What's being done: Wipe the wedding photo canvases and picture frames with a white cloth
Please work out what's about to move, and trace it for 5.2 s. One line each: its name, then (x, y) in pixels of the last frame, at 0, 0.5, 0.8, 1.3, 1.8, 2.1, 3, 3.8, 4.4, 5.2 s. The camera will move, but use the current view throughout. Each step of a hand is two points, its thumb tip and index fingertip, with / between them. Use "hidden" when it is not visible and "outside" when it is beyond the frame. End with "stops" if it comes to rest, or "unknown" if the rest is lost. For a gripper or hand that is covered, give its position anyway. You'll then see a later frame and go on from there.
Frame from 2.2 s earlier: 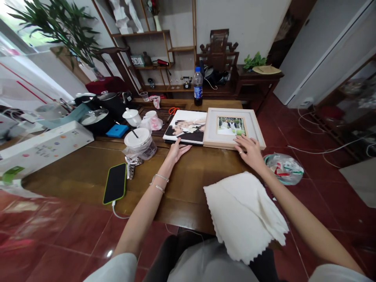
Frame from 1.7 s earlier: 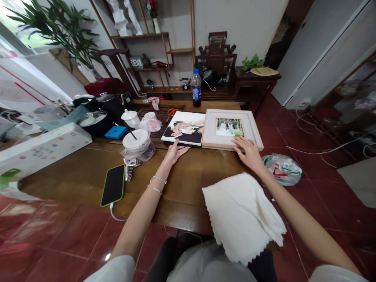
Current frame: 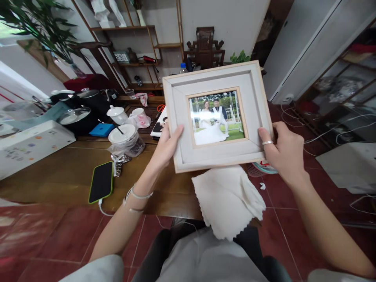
light wooden frame with garden wedding photo: (217, 118) (171, 166) (164, 186) (164, 193) (172, 180) (174, 176) (187, 177) (197, 175) stops
white cloth with scalloped edges: (228, 200) (231, 205) (231, 200) (234, 206) (236, 206) (239, 208) (222, 177) (227, 174) stops
left hand: (181, 126)/(179, 122) (137, 179)/(136, 176) (133, 198)/(131, 195) (136, 201)/(135, 197) (147, 182)/(149, 179) (151, 177)/(152, 175) (164, 176)/(164, 173) (174, 172)/(171, 159) (172, 175)/(176, 160) (172, 177)/(177, 164)
right hand: (263, 130)/(263, 131) (249, 198)/(248, 184) (250, 209)/(249, 201) (239, 216)/(234, 217) (244, 237)/(235, 236) (255, 195)/(256, 196) (227, 199)/(214, 199) (236, 200)/(230, 204) (233, 200)/(227, 205) (233, 198)/(223, 197)

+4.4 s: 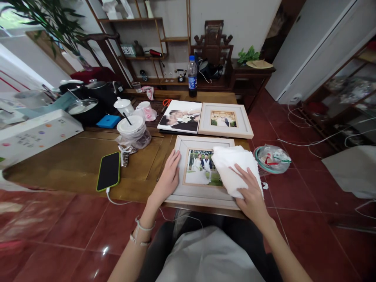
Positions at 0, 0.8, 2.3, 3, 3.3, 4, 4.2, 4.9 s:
white cloth with scalloped edges: (236, 170) (235, 170) (228, 148) (224, 196) (228, 163) (222, 199) (223, 173) (219, 199)
right hand: (240, 195)/(235, 199) (240, 193)/(230, 192) (227, 162)/(215, 154) (230, 227)/(209, 214) (231, 182)/(216, 169) (226, 230)/(204, 219) (227, 196)/(208, 184) (230, 229)/(203, 219)

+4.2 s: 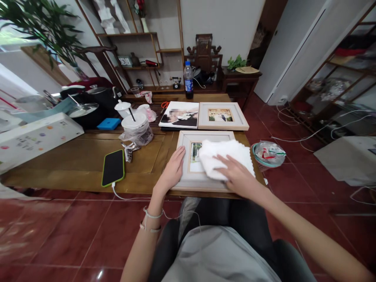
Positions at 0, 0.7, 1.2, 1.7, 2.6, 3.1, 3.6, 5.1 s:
white cloth with scalloped edges: (226, 159) (224, 180) (221, 136) (221, 182) (218, 167) (232, 117) (225, 137) (227, 134)
right hand: (231, 179)/(212, 171) (237, 206)/(211, 201) (224, 152)/(206, 143) (232, 208)/(209, 206) (220, 187)/(205, 188) (236, 140)/(225, 133) (229, 148)/(213, 149) (231, 150)/(218, 140)

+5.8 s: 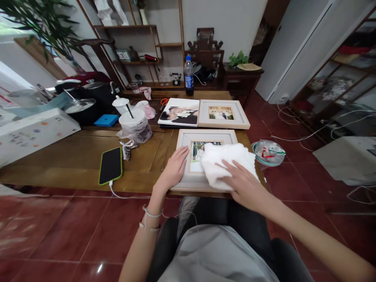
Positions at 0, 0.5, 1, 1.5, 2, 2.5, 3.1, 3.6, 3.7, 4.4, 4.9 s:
white cloth with scalloped edges: (227, 164) (225, 144) (226, 161) (225, 147) (223, 164) (222, 142) (221, 152) (219, 160) (221, 170) (222, 141) (227, 177)
right hand: (236, 188)/(217, 179) (226, 160)/(211, 157) (230, 184)/(211, 174) (224, 164)/(208, 161) (230, 185)/(209, 178) (223, 158)/(207, 155) (221, 172)/(205, 165) (220, 179)/(204, 175) (223, 194)/(207, 192) (221, 157)/(205, 153) (245, 195)/(222, 197)

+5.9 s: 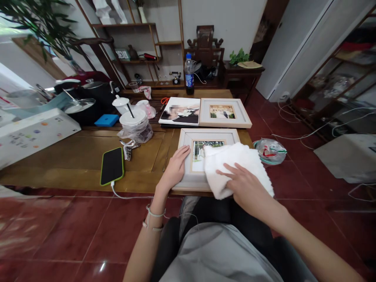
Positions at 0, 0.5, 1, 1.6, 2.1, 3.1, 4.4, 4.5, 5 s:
white cloth with scalloped edges: (236, 169) (248, 106) (201, 133) (251, 118) (230, 135) (224, 131) (230, 142) (231, 153) (227, 163)
right hand: (239, 190)/(225, 192) (251, 131)/(240, 121) (207, 145)/(193, 146) (262, 135)/(254, 132) (232, 150)/(219, 146) (233, 145)/(217, 140) (228, 158)/(214, 151) (230, 170)/(215, 163) (228, 184)/(209, 172)

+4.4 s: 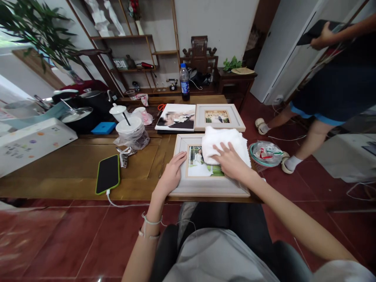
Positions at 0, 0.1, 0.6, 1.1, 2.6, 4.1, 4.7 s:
white cloth with scalloped edges: (224, 146) (226, 158) (222, 167) (219, 145) (219, 169) (215, 143) (245, 114)
right hand: (223, 162)/(209, 156) (225, 174)/(210, 167) (224, 188)/(204, 177) (217, 160)/(202, 156) (224, 190)/(206, 187) (222, 155)/(206, 156) (248, 141)/(239, 138)

